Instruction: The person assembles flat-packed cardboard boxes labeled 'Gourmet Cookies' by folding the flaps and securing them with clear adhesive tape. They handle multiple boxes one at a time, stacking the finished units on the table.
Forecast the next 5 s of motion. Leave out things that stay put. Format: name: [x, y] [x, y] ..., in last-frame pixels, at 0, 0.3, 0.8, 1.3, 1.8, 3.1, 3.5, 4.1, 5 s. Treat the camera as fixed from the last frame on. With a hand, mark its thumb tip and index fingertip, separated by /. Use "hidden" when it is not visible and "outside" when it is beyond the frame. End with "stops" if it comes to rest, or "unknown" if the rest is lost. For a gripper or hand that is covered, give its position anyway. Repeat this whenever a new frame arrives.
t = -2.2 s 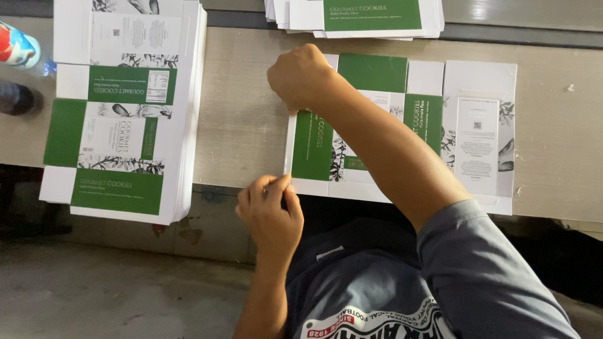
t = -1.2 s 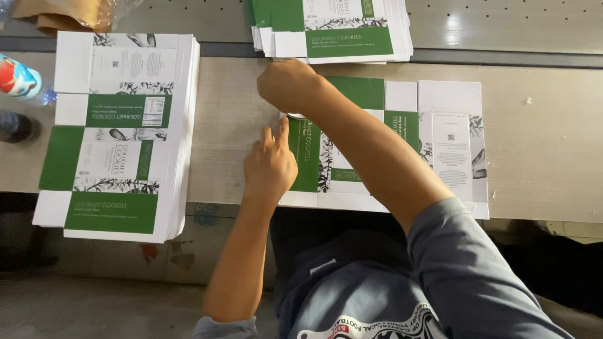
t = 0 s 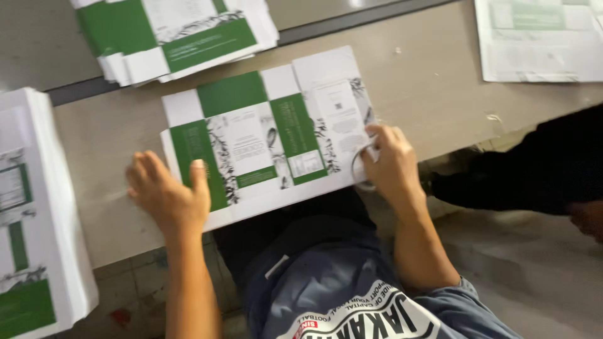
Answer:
roll of white tape: [367, 168] [379, 169] [408, 163] [360, 174] [285, 217] [283, 226] [282, 227] [300, 219] [306, 218]
left hand: [199, 166]/[148, 152] [196, 164]/[162, 155] [169, 184]/[151, 163] [189, 194]/[155, 172] [249, 210]/[250, 200] [225, 210]/[231, 197] [236, 207]/[232, 197] [237, 207]/[234, 194] [268, 207]/[231, 181]
right hand: [364, 152]/[369, 129] [377, 151]/[383, 125] [389, 137]/[396, 121] [370, 161]/[360, 144] [272, 200]/[266, 199] [259, 200]/[264, 208] [259, 201]/[263, 205] [278, 203]/[267, 207] [290, 199]/[289, 200]

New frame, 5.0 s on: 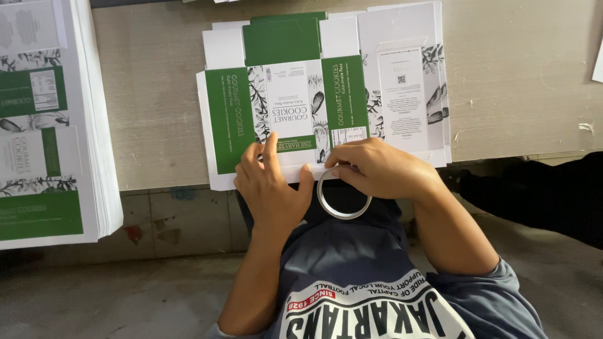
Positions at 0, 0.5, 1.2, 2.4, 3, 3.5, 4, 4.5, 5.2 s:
roll of white tape: [344, 194] [366, 241] [348, 215] [323, 186] [310, 186] [349, 185] [350, 186] [358, 190] [446, 177]
flat green and white cookie box: [322, 99] [322, 99] [319, 106] outside stops
left hand: [304, 172]/[273, 135] [311, 165]/[273, 137] [212, 175]/[193, 154] [271, 162]/[273, 149] [277, 155]/[274, 150] [280, 157]/[273, 151] [300, 156]/[297, 135] [322, 162]/[299, 133] [397, 148]/[397, 127]
right hand: [332, 170]/[330, 170] [336, 225]/[333, 227] [332, 188]/[325, 191] [311, 157]/[307, 154] [294, 154]/[292, 158] [333, 162]/[314, 161] [330, 161]/[318, 162] [350, 164]/[344, 164] [431, 148]/[423, 148]

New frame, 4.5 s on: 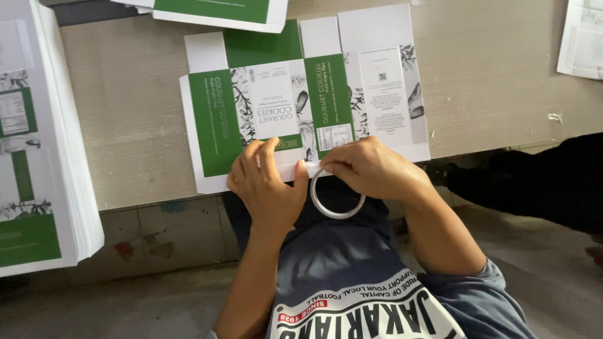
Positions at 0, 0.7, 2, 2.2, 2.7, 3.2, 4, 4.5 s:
roll of white tape: [337, 193] [422, 174] [447, 170] [447, 169] [452, 168] [430, 105] [401, 50] [408, 46]
left hand: [301, 168]/[275, 141] [373, 149]/[371, 128] [375, 150]/[367, 127] [389, 140]/[399, 118] [414, 144]/[407, 108] [378, 101]/[377, 81] [350, 39]/[352, 43] [356, 39]/[352, 43]
right hand: [327, 168]/[322, 168] [406, 146]/[398, 147] [428, 150]/[410, 153] [429, 148]/[411, 151] [445, 141]/[437, 143] [421, 80]/[416, 80] [384, 23]/[375, 35] [376, 23]/[384, 32]

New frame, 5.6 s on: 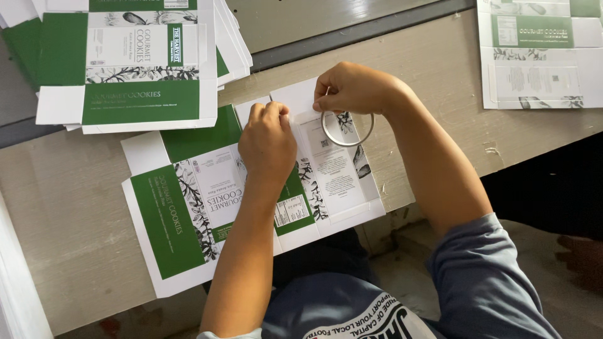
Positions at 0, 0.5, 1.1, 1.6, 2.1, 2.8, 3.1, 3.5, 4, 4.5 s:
roll of white tape: [347, 123] [348, 123] [355, 119] [353, 119] [368, 111] [358, 193] [323, 232] [282, 253] [227, 266] [198, 256]
left hand: [280, 119]/[286, 116] [291, 118]/[286, 116] [293, 118]/[289, 120] [320, 113]/[304, 85] [327, 107]/[299, 76] [297, 111]/[299, 89] [233, 207]/[221, 182] [152, 314]/[139, 304] [158, 309]/[153, 300] [162, 303]/[159, 293]
right hand: [317, 106]/[323, 110] [317, 106]/[323, 110] [324, 114]/[341, 105] [325, 114]/[343, 103] [354, 93]/[346, 95] [342, 173]/[331, 174] [308, 218]/[297, 214] [259, 240]/[254, 234] [192, 262]/[195, 260] [158, 271]/[170, 269]

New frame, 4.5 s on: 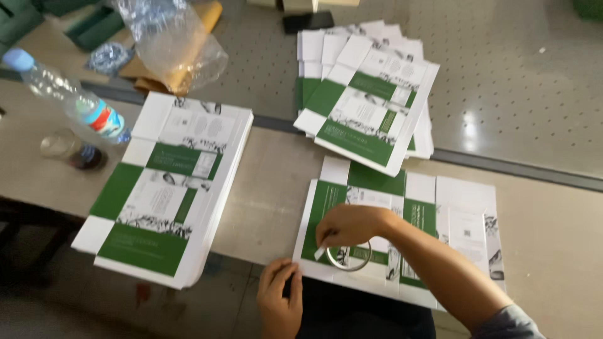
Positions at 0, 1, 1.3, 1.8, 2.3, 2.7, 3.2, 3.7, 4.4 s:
roll of white tape: [349, 251] [323, 236] [320, 237] [319, 238] [327, 207] [332, 186] [331, 187] [326, 189] [330, 182]
left hand: [298, 271]/[296, 264] [299, 268]/[300, 264] [299, 267]/[298, 261] [298, 268]/[297, 256] [299, 265]/[298, 255] [299, 266]/[300, 257] [299, 266]/[300, 255] [310, 233]/[301, 238] [311, 214]/[308, 196]
right hand: [321, 244]/[320, 250] [297, 237]/[295, 243] [295, 241]/[297, 244] [295, 237]/[299, 242] [296, 217]/[301, 214] [310, 199]/[311, 188] [310, 198]/[316, 189] [310, 198]/[309, 183] [307, 181]/[307, 177]

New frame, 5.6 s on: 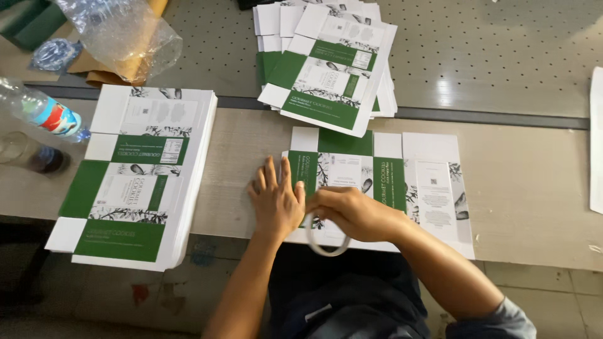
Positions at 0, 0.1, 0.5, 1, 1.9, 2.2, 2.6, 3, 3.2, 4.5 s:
roll of white tape: [328, 234] [347, 236] [364, 248] [369, 260] [386, 283] [381, 284] [389, 285] [390, 282] [384, 274] [363, 259]
flat green and white cookie box: [373, 192] [373, 192] [374, 193] [379, 195] [317, 60] [331, 58] [348, 73] [349, 61] stops
left hand: [301, 184]/[284, 161] [311, 186]/[285, 162] [289, 181]/[274, 166] [296, 205]/[289, 169] [291, 118]/[274, 105] [312, 122]/[297, 114] [337, 130]/[329, 125] [362, 106]/[356, 114] [356, 128]/[338, 124] [311, 224]/[314, 219]
right hand: [313, 210]/[309, 214] [339, 210]/[330, 210] [358, 234]/[347, 218] [357, 243]/[351, 234] [373, 258]/[373, 255] [368, 260]/[366, 256] [375, 260]/[375, 255] [379, 259]/[378, 253] [390, 264]/[377, 245] [360, 240]/[355, 237]

